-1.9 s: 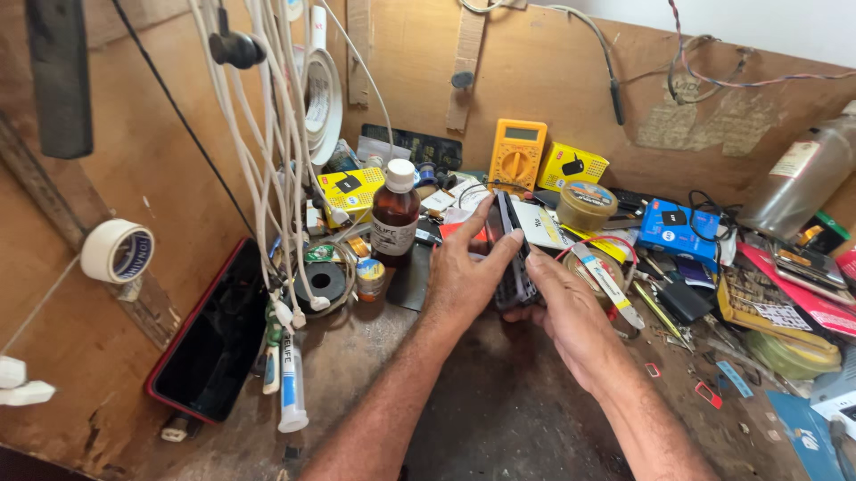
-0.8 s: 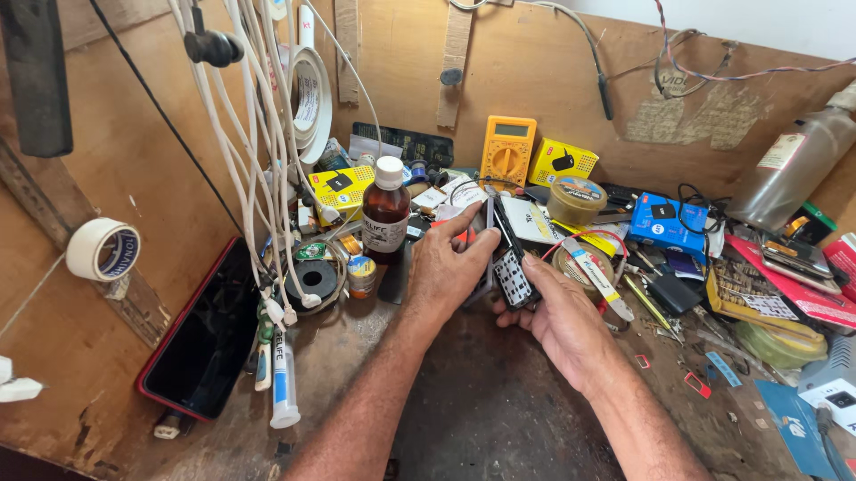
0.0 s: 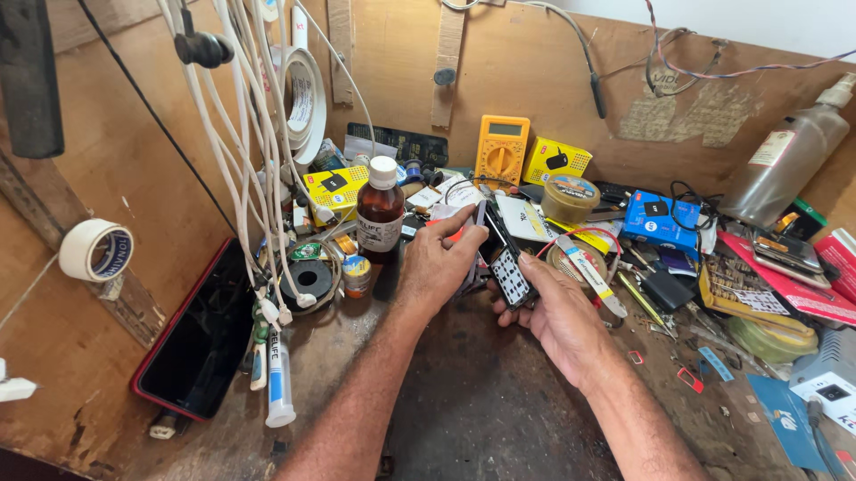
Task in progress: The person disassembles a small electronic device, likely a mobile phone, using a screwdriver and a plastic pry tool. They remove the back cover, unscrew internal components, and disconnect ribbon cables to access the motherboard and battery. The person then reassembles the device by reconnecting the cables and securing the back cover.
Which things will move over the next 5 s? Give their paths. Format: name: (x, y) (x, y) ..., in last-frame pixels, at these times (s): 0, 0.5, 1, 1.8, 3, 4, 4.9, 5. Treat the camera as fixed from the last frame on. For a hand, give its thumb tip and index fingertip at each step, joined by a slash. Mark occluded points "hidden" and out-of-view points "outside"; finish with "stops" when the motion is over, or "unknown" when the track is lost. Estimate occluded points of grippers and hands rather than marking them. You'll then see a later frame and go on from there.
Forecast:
black keypad phone body: (504, 259) (513, 257) (512, 257) (515, 258) (521, 252) (531, 242) (507, 257) (508, 262)
phone front cover with keypad: (479, 234) (470, 212) (438, 221) (450, 214) (474, 157) (453, 262) (415, 278) (415, 278)
left hand: (483, 231)/(469, 207) (469, 221)/(462, 204) (470, 233)/(451, 228) (472, 254)/(454, 246) (499, 186)/(480, 178) (452, 280)/(430, 242) (505, 264)/(511, 252) (506, 271)/(512, 256)
right hand: (528, 259)/(499, 266) (540, 255)/(515, 257) (542, 255)/(513, 256) (546, 256)/(517, 259) (554, 252)/(520, 247) (573, 246)/(531, 245) (547, 252)/(553, 230) (546, 243)/(554, 211)

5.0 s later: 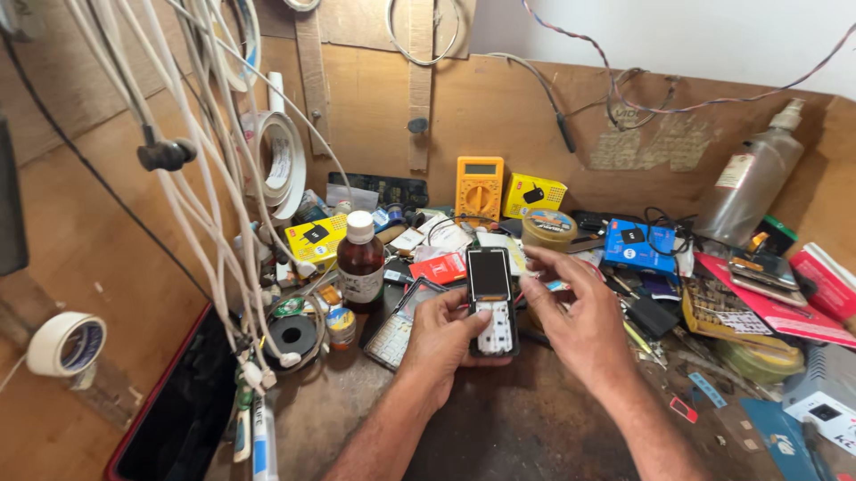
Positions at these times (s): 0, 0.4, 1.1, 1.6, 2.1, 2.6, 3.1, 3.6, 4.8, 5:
black keypad phone body: (492, 302) (497, 305) (495, 308) (489, 293) (492, 292) (491, 294) (490, 294) (490, 294) (473, 281) (468, 282)
left hand: (490, 312)/(496, 295) (494, 315)/(500, 300) (492, 316)/(500, 302) (491, 323)/(498, 294) (492, 322)/(497, 286) (489, 321)/(497, 289) (486, 321)/(493, 288) (488, 321)/(496, 290) (454, 278)/(480, 280) (479, 290)/(474, 272)
right hand: (525, 283)/(530, 251) (497, 308)/(510, 251) (499, 303)/(517, 246) (511, 337)/(508, 322) (512, 338)/(509, 324) (512, 330)/(511, 314) (511, 297)/(515, 271) (515, 284)/(524, 260) (507, 327)/(509, 308) (534, 305)/(538, 289)

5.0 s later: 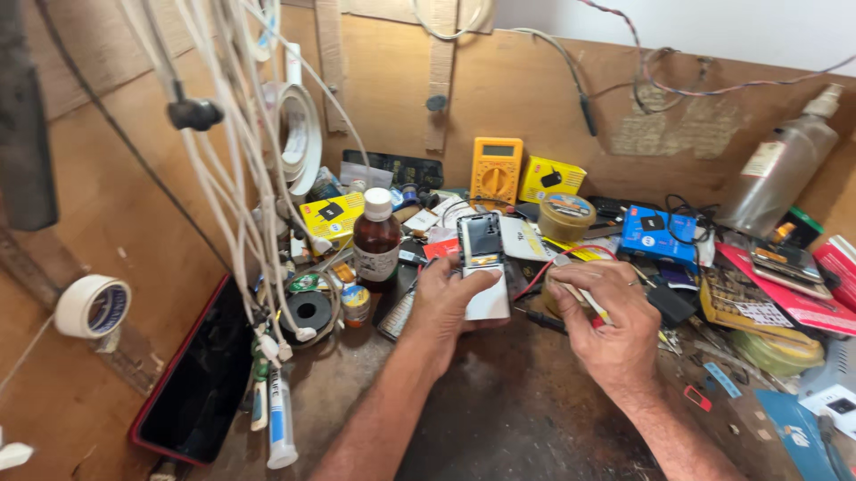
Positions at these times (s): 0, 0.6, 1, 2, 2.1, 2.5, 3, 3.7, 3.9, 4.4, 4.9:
black keypad phone body: (483, 265) (480, 291) (503, 349) (497, 330) stops
white and yellow glue tube: (588, 299) (588, 299) (588, 299) (588, 299) (588, 299) (555, 291) (557, 290) (649, 264) (657, 270) (648, 281) (637, 295)
left hand: (495, 272)/(489, 254) (487, 327)/(454, 274) (494, 386)/(495, 319) (498, 361)/(474, 310) (497, 362)/(475, 312) (496, 361)/(474, 312) (498, 361)/(474, 313) (497, 360)/(473, 312) (501, 364)/(474, 308) (499, 361)/(477, 312) (498, 360)/(474, 303)
right hand: (551, 289)/(556, 273) (505, 323)/(545, 252) (519, 301)/(558, 239) (549, 312)/(544, 319) (550, 316)/(543, 321) (543, 311)/(536, 323) (574, 291)/(578, 285) (633, 270)/(647, 264) (645, 290)/(670, 284) (639, 298)/(650, 292) (618, 318)/(639, 308)

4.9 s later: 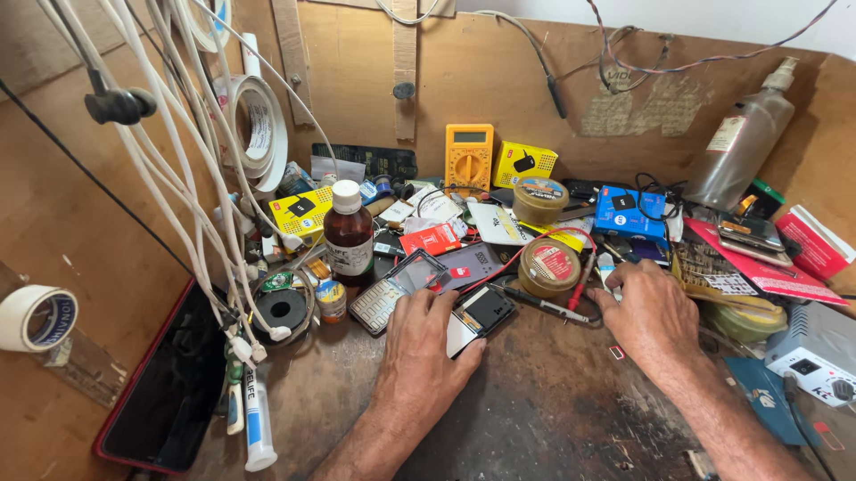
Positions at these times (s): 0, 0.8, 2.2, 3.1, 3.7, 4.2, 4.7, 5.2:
white and yellow glue tube: (609, 273) (605, 268) (619, 284) (619, 284) (644, 261) (617, 250) (616, 292) (616, 292)
thin yellow-green screwdriver: hidden hidden hidden hidden hidden hidden (656, 247) (558, 299)
left hand: (478, 346)/(451, 291) (476, 350)/(441, 276) (477, 353)/(444, 279) (478, 351)/(446, 283) stops
right hand: (595, 297)/(615, 286) (617, 296)/(609, 279) (633, 289)/(640, 286) (610, 297)/(633, 291) (647, 260)/(652, 253) (607, 287)/(617, 278) (653, 264)/(674, 254) (554, 309)/(561, 289)

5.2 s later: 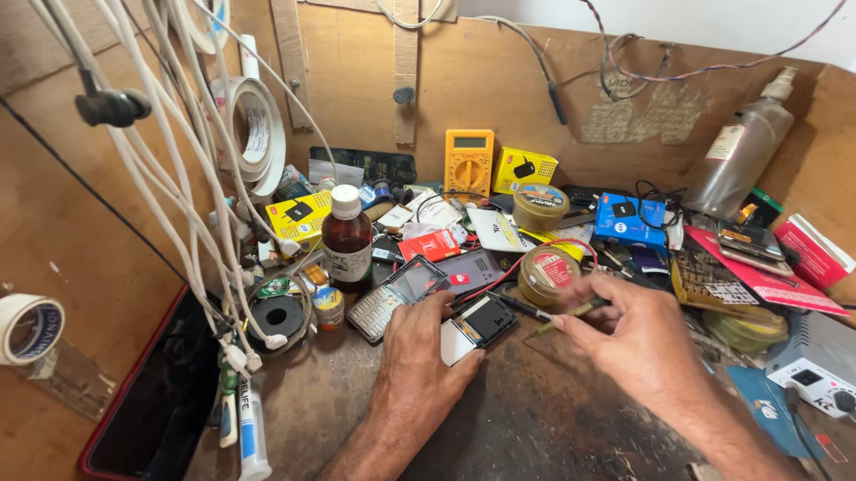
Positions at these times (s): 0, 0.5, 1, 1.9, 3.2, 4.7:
thin yellow-green screwdriver: (567, 317) (552, 341) (542, 337) (531, 347) (539, 350) hidden
left hand: (477, 359)/(447, 296) (477, 358)/(449, 295) (477, 360)/(449, 298) (475, 359)/(447, 297) (476, 360)/(449, 297) (490, 348)/(464, 290)
right hand: (555, 320)/(562, 300) (554, 352)/(560, 342) (543, 349)/(547, 338) (543, 359)/(555, 356) (555, 362)/(568, 354) (501, 318)/(519, 301)

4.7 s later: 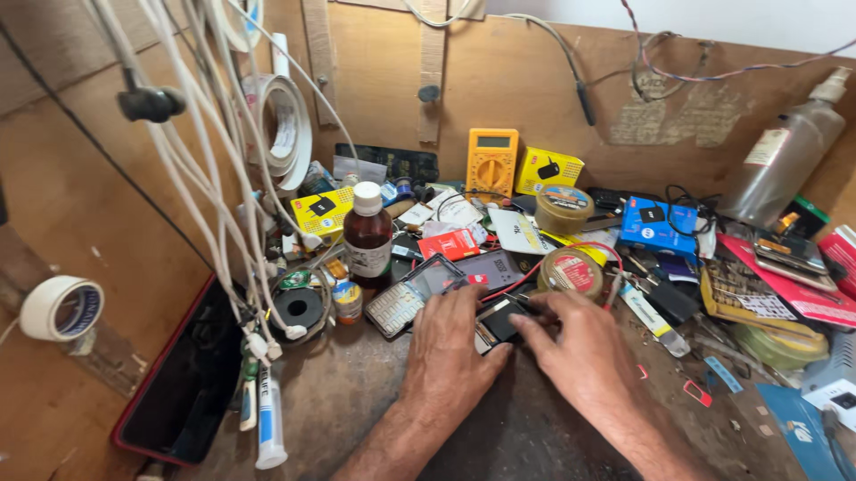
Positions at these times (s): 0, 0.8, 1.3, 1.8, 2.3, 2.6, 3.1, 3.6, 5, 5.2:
left hand: (506, 348)/(482, 288) (502, 353)/(477, 290) (502, 355)/(476, 293) (508, 347)/(475, 283) (500, 328)/(472, 276) (499, 338)/(459, 292) (489, 342)/(451, 293) (487, 352)/(455, 300) (484, 365)/(459, 313) (484, 365)/(457, 309)
right hand: (518, 318)/(538, 302) (507, 318)/(534, 313) (512, 309)/(530, 296) (507, 303)/(521, 271) (538, 279)/(544, 261) (550, 292)/(551, 283) (537, 305)/(541, 302) (536, 306)/(540, 301) (519, 303)/(523, 305) (523, 305)/(523, 307)

